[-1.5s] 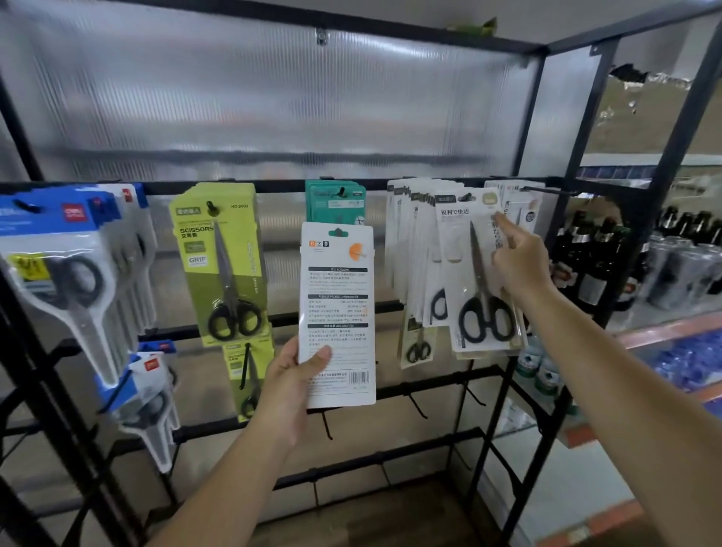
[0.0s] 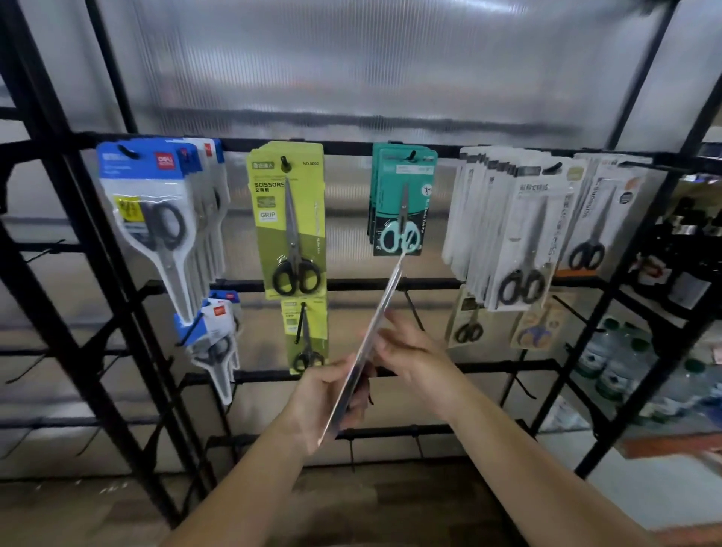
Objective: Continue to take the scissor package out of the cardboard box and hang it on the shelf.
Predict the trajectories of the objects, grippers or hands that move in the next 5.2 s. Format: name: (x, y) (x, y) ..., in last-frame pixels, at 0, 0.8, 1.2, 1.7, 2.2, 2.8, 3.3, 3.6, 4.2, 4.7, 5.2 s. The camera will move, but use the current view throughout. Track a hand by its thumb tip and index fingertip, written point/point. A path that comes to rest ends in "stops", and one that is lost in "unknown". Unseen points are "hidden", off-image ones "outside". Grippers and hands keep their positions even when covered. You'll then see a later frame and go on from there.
white and orange scissors package: (363, 350) (614, 274) (713, 233) (709, 255) (694, 253) (654, 222) (614, 229) stops
left hand: (364, 365)/(372, 374) (483, 286)/(489, 277) (591, 258)/(588, 251) (599, 269)/(591, 264) (566, 269)/(561, 263) (531, 284)/(524, 282) (407, 408)/(402, 404) (323, 531)/(323, 527) outside outside outside
right hand: (366, 344)/(368, 310) (632, 292)/(702, 230) outside outside (711, 249)/outside (626, 258)/(612, 245) (471, 412)/(460, 402) (416, 527)/(420, 526) outside outside outside

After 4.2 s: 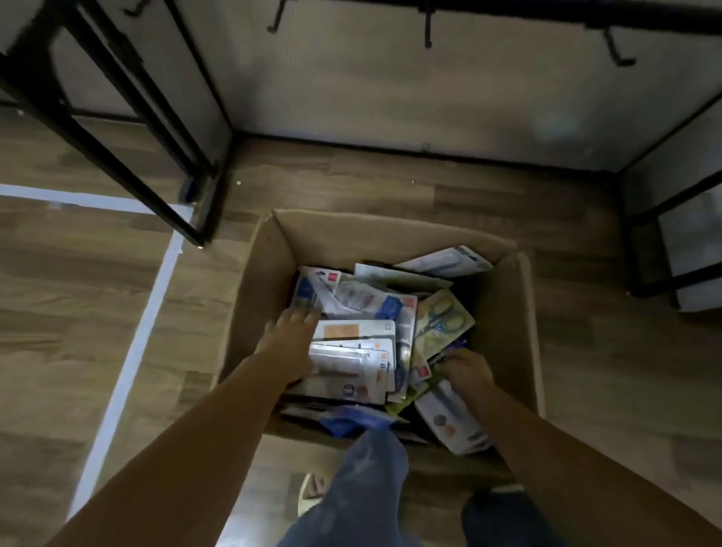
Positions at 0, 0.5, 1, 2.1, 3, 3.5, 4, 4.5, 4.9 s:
blue-handled HOME scissors package: hidden (402, 338) (397, 321) hidden hidden hidden hidden hidden hidden
beige package of teal-handled scissors: (440, 321) (437, 319) (419, 306) hidden hidden hidden hidden hidden hidden
white and orange scissors package: (338, 372) (353, 385) (351, 389) outside hidden hidden hidden hidden hidden
left hand: (317, 363)/(317, 303) (335, 390)/(341, 349) (333, 398)/(338, 377) (312, 8)/outside unknown
right hand: (439, 369)/(434, 363) (429, 325)/(440, 325) (389, 333)/(428, 313) unknown

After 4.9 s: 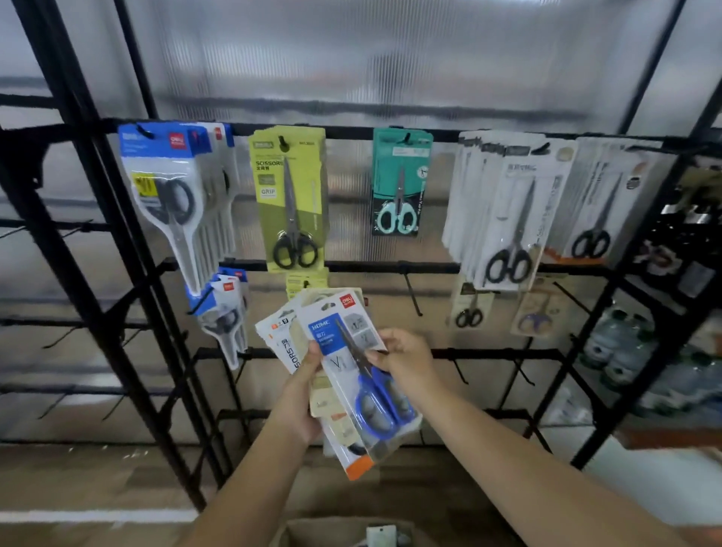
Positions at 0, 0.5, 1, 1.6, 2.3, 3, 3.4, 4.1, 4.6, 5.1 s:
blue-handled HOME scissors package: (359, 363) (417, 384) (426, 372) (421, 349) (406, 288) stops
beige package of teal-handled scissors: (327, 400) (371, 376) (349, 368) (358, 348) (381, 337) (392, 360) (392, 349) (528, 364) (564, 374) (617, 379)
beige package of purple-handled scissors: (327, 345) (349, 395) (370, 441) (373, 433) (339, 383) (344, 391) (342, 387) (394, 370) (409, 368) (417, 348)
white and orange scissors package: (305, 367) (338, 365) (299, 370) (304, 362) (304, 370) (330, 423) (347, 427) (381, 410) (390, 405) (398, 387)
blue and white tapered Deli scissors package: hidden hidden hidden (369, 326) (356, 315) (340, 302) (331, 305) (397, 301) (413, 300) (423, 279)
left hand: (319, 343)/(346, 341) (386, 390)/(388, 376) (347, 387)/(347, 376) (348, 377)/(351, 371) (348, 368)/(352, 361) (340, 363)/(334, 353) (341, 364)/(342, 351) (395, 360)/(393, 350) (407, 356)/(407, 347) (417, 333)/(411, 319)
right hand: (364, 355)/(364, 343) (430, 371)/(432, 361) (439, 358)/(444, 332) (437, 335)/(437, 315) (389, 351)/(387, 343) (409, 325)/(422, 297) (395, 362)/(394, 348) (540, 372)/(547, 360) (578, 381)/(578, 360) (636, 393)/(640, 364)

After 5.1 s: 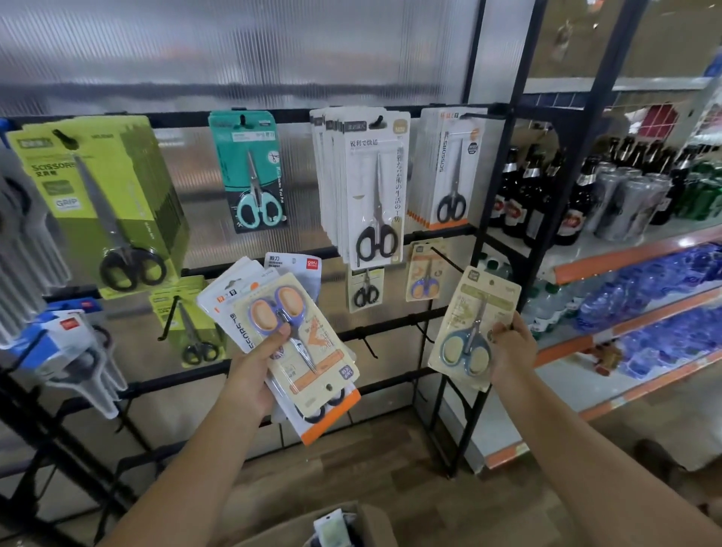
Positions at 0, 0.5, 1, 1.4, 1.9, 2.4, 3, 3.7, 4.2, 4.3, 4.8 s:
beige package of teal-handled scissors: (475, 328) (477, 320) (497, 294) (497, 294) (512, 258) (512, 258) (512, 258) (512, 258) hidden hidden hidden
beige package of purple-handled scissors: (298, 344) (387, 350) (495, 289) (512, 286) (527, 295) (529, 316) (510, 306) (511, 300) (519, 258) (552, 253) (552, 253)
white and orange scissors package: (284, 389) (337, 386) (408, 354) (422, 352) (434, 364) (415, 358) (425, 375) (429, 353) (417, 348) (418, 347) (411, 341)
white and orange scissors package: hidden hidden hidden hidden hidden (335, 332) (327, 348) (342, 332) (330, 330) (331, 330) (338, 354)
blue and white tapered Deli scissors package: (296, 271) (349, 303) (390, 283) (393, 278) (397, 282) (383, 293) (368, 299) (386, 294) (375, 288) (377, 286) (342, 282)
left hand: (293, 329)/(290, 315) (346, 352)/(344, 343) (398, 329)/(395, 324) (405, 320)/(396, 319) (415, 319)/(395, 321) (382, 335)/(373, 335) (388, 338)/(366, 337) (403, 332)/(373, 328) (391, 328)/(366, 326) (394, 325)/(367, 325) (369, 338)/(349, 340)
right hand: (496, 333)/(496, 308) (481, 314)/(484, 291) (484, 303)/(487, 275) (477, 301)/(478, 277) (432, 344)/(430, 336) (458, 328)/(451, 315) (438, 322)/(432, 316) (481, 285)/(472, 263) (445, 303)/(440, 290) (429, 323)/(429, 310) (399, 342)/(407, 334)

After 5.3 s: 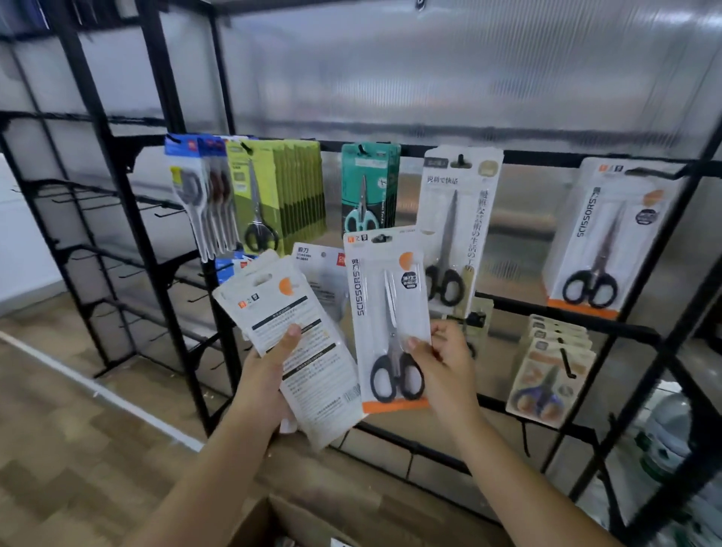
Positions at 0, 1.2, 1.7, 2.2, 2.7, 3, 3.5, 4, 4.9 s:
white and orange scissors package: (390, 319) (668, 279) (643, 236) stops
white and orange scissors package: (299, 350) (440, 319) (440, 330) (488, 316) (434, 321) (430, 307) (436, 321) (421, 320) (341, 308)
white scissors package with Japanese text: (254, 266) (519, 339) (410, 225) (443, 275) (461, 284) (477, 286) (500, 304) (530, 287) (460, 235)
blue and white tapered Deli scissors package: (324, 276) (489, 242) (483, 250) (420, 308) (474, 260) (485, 259) (513, 245) (453, 211) (355, 216)
left hand: (301, 328)/(303, 323) (449, 300)/(450, 299) (454, 311)/(448, 297) (422, 297)/(441, 297) (420, 285)/(491, 298) (382, 277)/(484, 282) (480, 322)/(497, 296) (437, 289)/(439, 274) (319, 276)/(338, 263)
right hand: (406, 340)/(415, 331) (685, 301)/(714, 265) (479, 364)/(502, 346) (512, 358)/(519, 349) (486, 367)/(496, 356) (456, 371)/(476, 347) (477, 351)/(485, 328) (477, 337)/(566, 269) (428, 299)/(470, 248)

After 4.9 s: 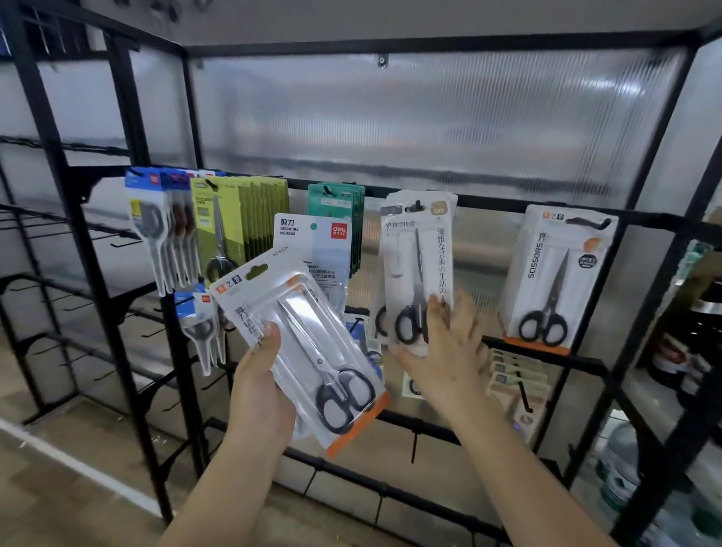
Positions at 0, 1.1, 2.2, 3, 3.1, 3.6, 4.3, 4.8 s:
white and orange scissors package: (302, 347) (594, 309) (540, 288) (540, 288) (540, 288) hidden hidden hidden
white scissors package with Japanese text: (417, 276) (401, 258) (401, 258) (401, 258) (401, 258) hidden hidden hidden
blue and white tapered Deli scissors package: (316, 257) (407, 293) (424, 330) (288, 327) (254, 332) (160, 363) (142, 342) (152, 343)
left hand: (277, 317)/(299, 302) (396, 346)/(398, 323) (404, 351)/(424, 373) (252, 334)/(263, 323) (215, 335)/(226, 325) (124, 355)/(136, 352) (115, 334)/(128, 336) (99, 339)/(110, 341)
right hand: (389, 337)/(428, 287) (618, 351)/(655, 316) (448, 324)/(453, 278) (301, 301)/(308, 258) (266, 304)/(274, 263) (172, 351)/(172, 328) (156, 329)/(166, 310) (158, 329)/(170, 312)

